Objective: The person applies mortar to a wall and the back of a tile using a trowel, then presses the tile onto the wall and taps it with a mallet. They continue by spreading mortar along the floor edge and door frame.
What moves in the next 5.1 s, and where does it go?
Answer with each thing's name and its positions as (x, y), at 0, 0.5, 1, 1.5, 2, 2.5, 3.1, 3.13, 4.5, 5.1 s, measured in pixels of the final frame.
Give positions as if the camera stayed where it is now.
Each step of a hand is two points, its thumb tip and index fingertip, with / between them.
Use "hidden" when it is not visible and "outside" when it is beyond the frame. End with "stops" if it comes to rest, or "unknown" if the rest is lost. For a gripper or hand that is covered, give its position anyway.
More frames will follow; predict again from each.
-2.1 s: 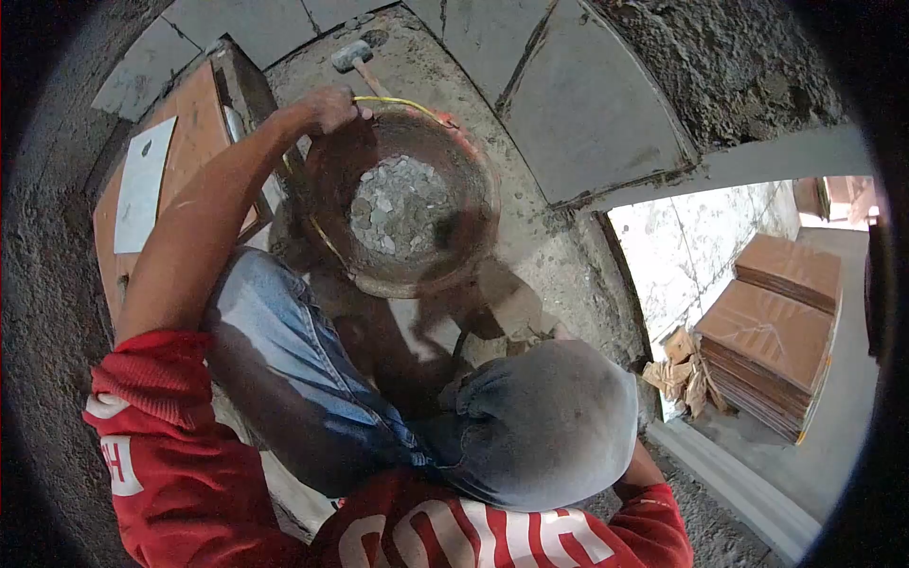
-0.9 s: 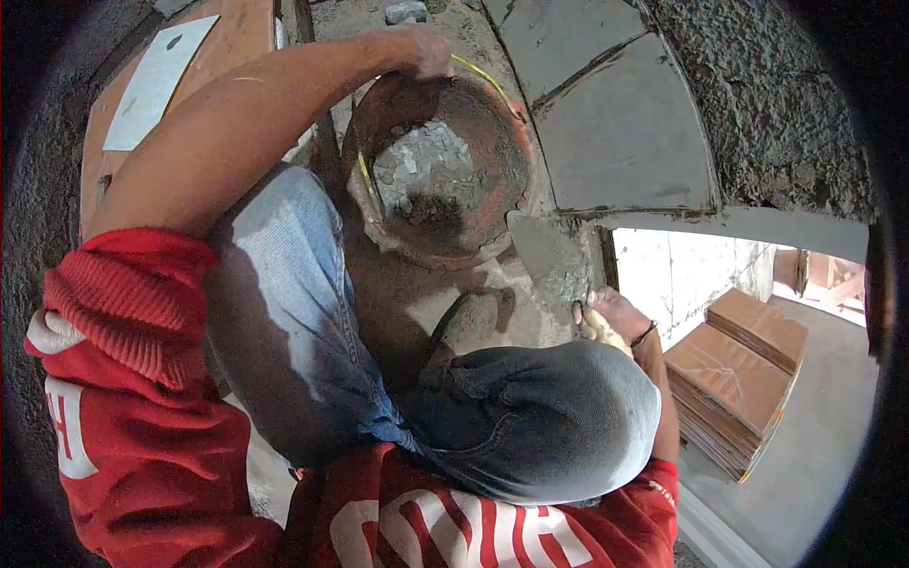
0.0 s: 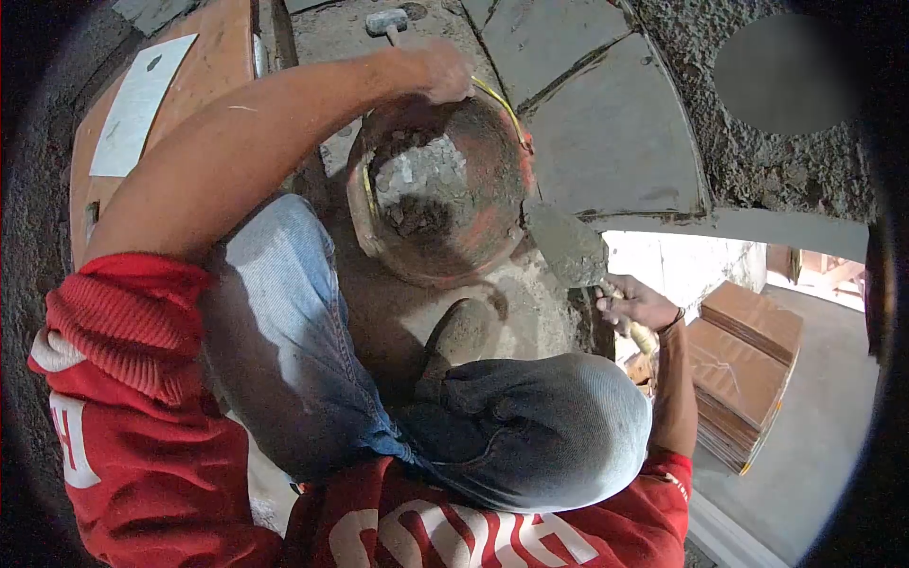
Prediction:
orange mortar bucket with yellow handle: (440, 185) (436, 179) (402, 168) (404, 168) (394, 161) (397, 163) (394, 163) (394, 162) (393, 164) (403, 161)
steel trowel with wooden handle: (579, 261) (513, 291) (580, 280) (592, 240) (578, 233) (594, 236) (522, 244) (517, 250) (567, 301) (602, 242)
left hand: (456, 94)/(434, 81) (454, 92)/(437, 82) (405, 79)/(389, 64) (420, 80)/(386, 75) (409, 82)/(380, 78) (411, 82)/(382, 81) (406, 80)/(380, 75) (406, 80)/(380, 75) (396, 79)/(378, 75) (416, 84)/(388, 75)
right hand: (599, 307)/(595, 297) (545, 348)/(540, 343) (563, 308)/(559, 304) (584, 261)/(584, 270) (570, 256)/(574, 256) (582, 258)/(584, 262) (538, 280)/(543, 279) (534, 287)/(540, 282) (564, 325)/(562, 329) (592, 262)/(591, 267)

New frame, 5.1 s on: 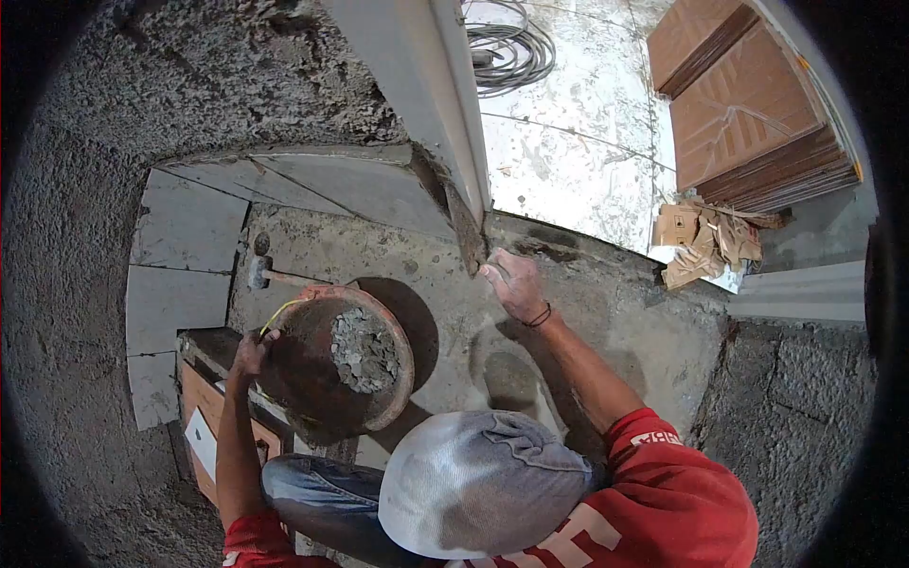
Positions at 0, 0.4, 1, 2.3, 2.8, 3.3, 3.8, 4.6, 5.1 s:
steel trowel with wooden handle: (470, 241) (448, 232) (436, 213) (448, 227) (438, 270) (441, 228) (445, 259) (415, 287) (439, 220)
right hand: (481, 268)/(494, 264) (464, 257)/(477, 252) (453, 244)/(467, 238) (471, 255)/(483, 255) (464, 287)/(476, 283) (463, 250)/(471, 248) (468, 279)/(475, 274) (450, 293)/(465, 288) (460, 248)/(472, 249)

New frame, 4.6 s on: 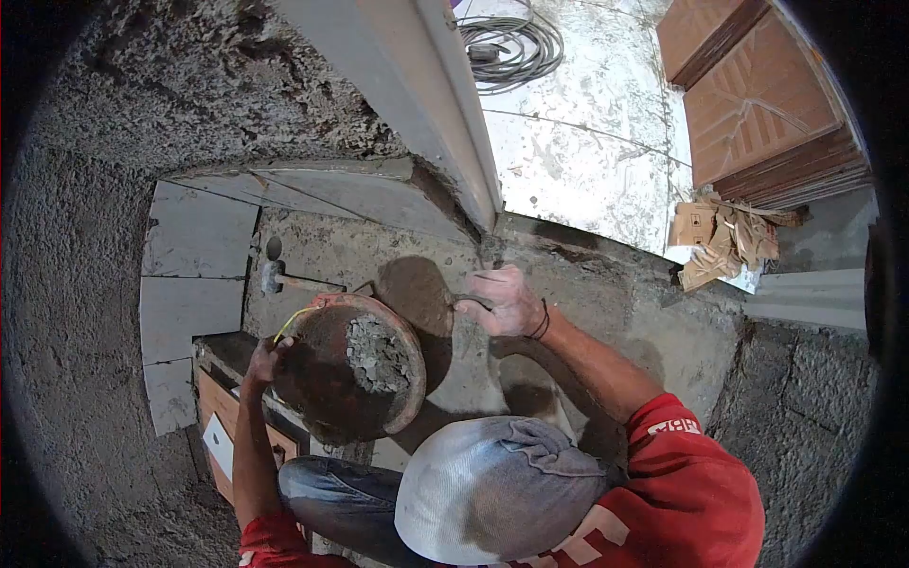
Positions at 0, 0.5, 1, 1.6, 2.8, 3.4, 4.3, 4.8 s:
steel trowel with wooden handle: (425, 298) (447, 229) (435, 306) (461, 234) (462, 234) (481, 284) (504, 322) (492, 316)
right hand: (460, 304)/(476, 298) (469, 257)/(483, 258) (469, 310)/(484, 301) (475, 256)/(487, 256) (469, 260)/(482, 263) (491, 307)/(501, 309) (509, 339)/(514, 352) (511, 342)/(528, 344)

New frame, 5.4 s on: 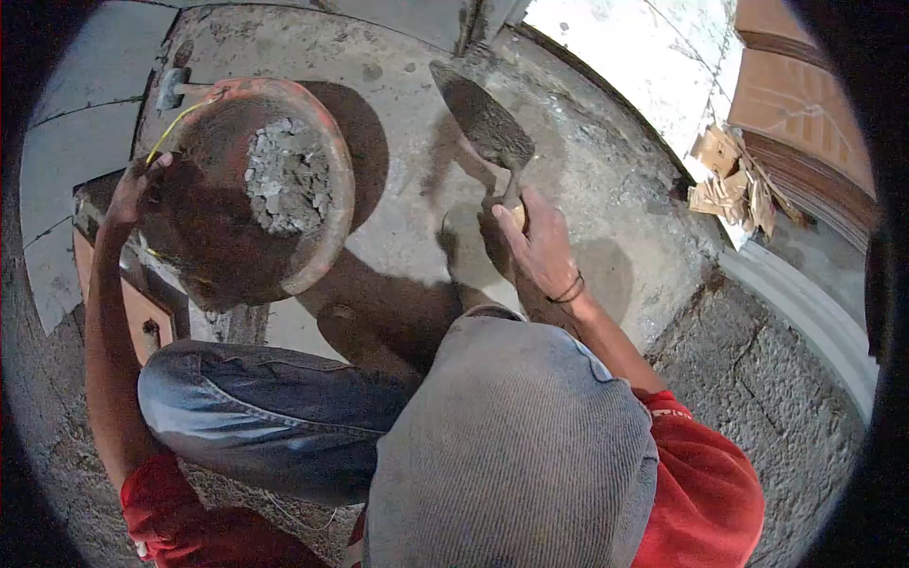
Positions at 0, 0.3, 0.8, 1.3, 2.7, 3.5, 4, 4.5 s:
orange mortar bucket with yellow handle: (249, 192) (272, 172) (296, 168) (299, 166) (248, 191) stops
steel trowel with wooden handle: (494, 136) (428, 157) (363, 171) (356, 181) (453, 112) (458, 121) (453, 98) (459, 116)
left hand: (159, 155)/(164, 163) (178, 117)/(169, 118) (202, 92)/(183, 86) (212, 82)/(186, 83) (164, 150)/(157, 170) stops
right hand: (498, 211)/(518, 203) (512, 211)/(513, 173) (474, 170)/(457, 153) (448, 187)/(441, 169) (446, 195)/(470, 165) (468, 189)/(481, 167) (436, 194)/(459, 148) (461, 203)/(484, 167)

